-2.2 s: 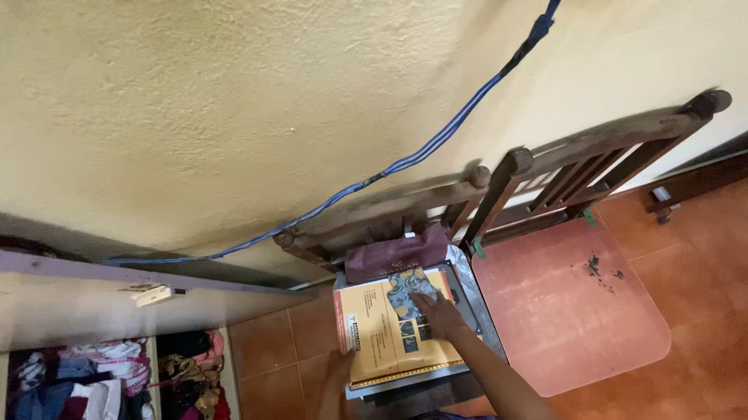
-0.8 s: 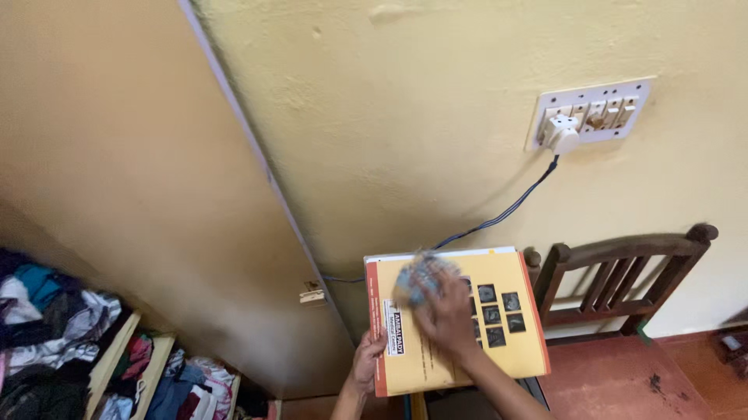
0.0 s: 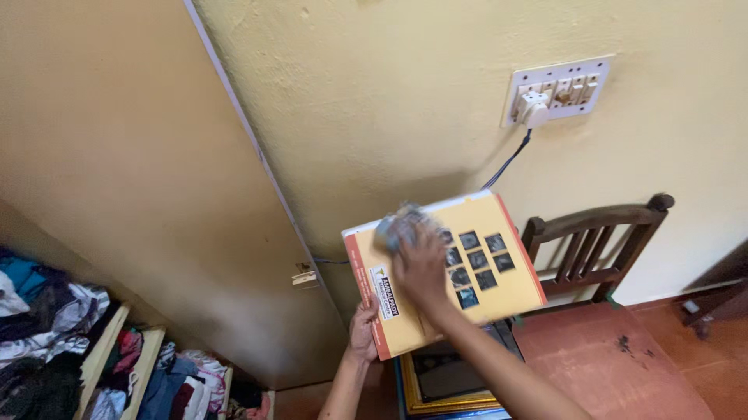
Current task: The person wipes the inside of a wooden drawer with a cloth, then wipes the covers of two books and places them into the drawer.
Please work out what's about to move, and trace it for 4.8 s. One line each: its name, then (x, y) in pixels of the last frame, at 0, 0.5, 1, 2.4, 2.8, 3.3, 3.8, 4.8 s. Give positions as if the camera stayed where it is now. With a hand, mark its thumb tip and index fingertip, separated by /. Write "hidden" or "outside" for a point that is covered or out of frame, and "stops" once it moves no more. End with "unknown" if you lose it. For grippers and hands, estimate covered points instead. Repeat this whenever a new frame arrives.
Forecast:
yellow medical folder with red edges: (442, 274) (426, 245) (432, 250) (443, 284) (450, 260) (414, 281) (406, 300) (444, 329)
blue patterned cloth: (402, 230) (390, 319) (406, 314) (538, 256) (537, 282) (454, 332) (442, 356) (420, 223)
left hand: (374, 298)/(385, 290) (366, 296)/(385, 288) (371, 296)/(389, 289) (372, 311)/(387, 302) (387, 276)/(358, 259) (347, 274)/(380, 257) (357, 294)/(368, 285) (394, 309)/(392, 282)
right hand: (397, 259)/(399, 235) (397, 336)/(390, 315) (410, 348)/(403, 323) (523, 251)/(519, 239) (515, 279)/(521, 267) (446, 343)/(456, 320) (454, 378)/(436, 340) (400, 240)/(412, 215)

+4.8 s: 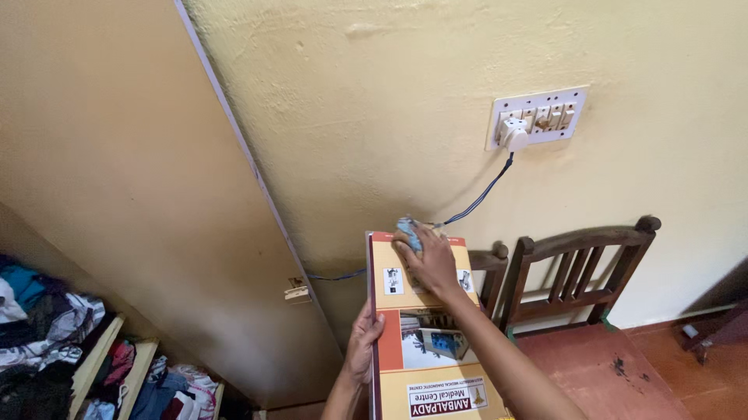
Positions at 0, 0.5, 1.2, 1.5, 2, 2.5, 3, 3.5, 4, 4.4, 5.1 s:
yellow medical folder with red edges: (432, 338) (429, 336) (402, 300) (437, 266) (433, 299) (405, 295) (383, 315) (272, 376) outside outside outside
blue patterned cloth: (410, 234) (380, 259) (449, 350) (528, 308) (521, 316) (503, 310) (487, 366) hidden hidden hidden hidden
left hand: (384, 318)/(383, 291) (385, 316)/(381, 291) (364, 293)/(359, 271) (363, 270)/(329, 259) (373, 301)/(370, 300) (352, 310)/(348, 304) (333, 346)/(329, 343) outside outside outside outside
right hand: (390, 250)/(402, 227) (378, 272)/(384, 239) (442, 357)/(448, 333) (504, 311)/(509, 296) (501, 303)/(505, 305) (492, 306)/(502, 293) (462, 324)/(463, 323) (348, 333)/(338, 314) outside outside outside

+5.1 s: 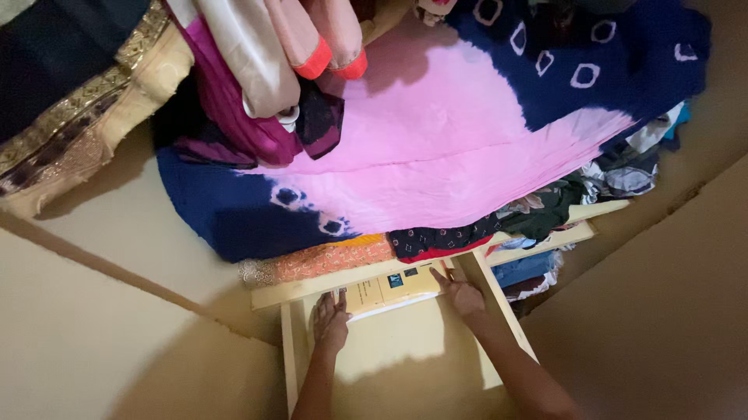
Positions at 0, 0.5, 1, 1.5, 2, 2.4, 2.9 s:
yellow medical folder with red edges: (388, 291) (393, 269) (387, 274) (431, 293) hidden hidden hidden
left hand: (347, 315)/(341, 288) (357, 289)/(358, 262) (392, 307)/(382, 275) (480, 335)/(459, 294) outside outside outside
right hand: (449, 289)/(435, 268) (447, 320)/(441, 280) (564, 379)/(580, 352) outside outside outside outside

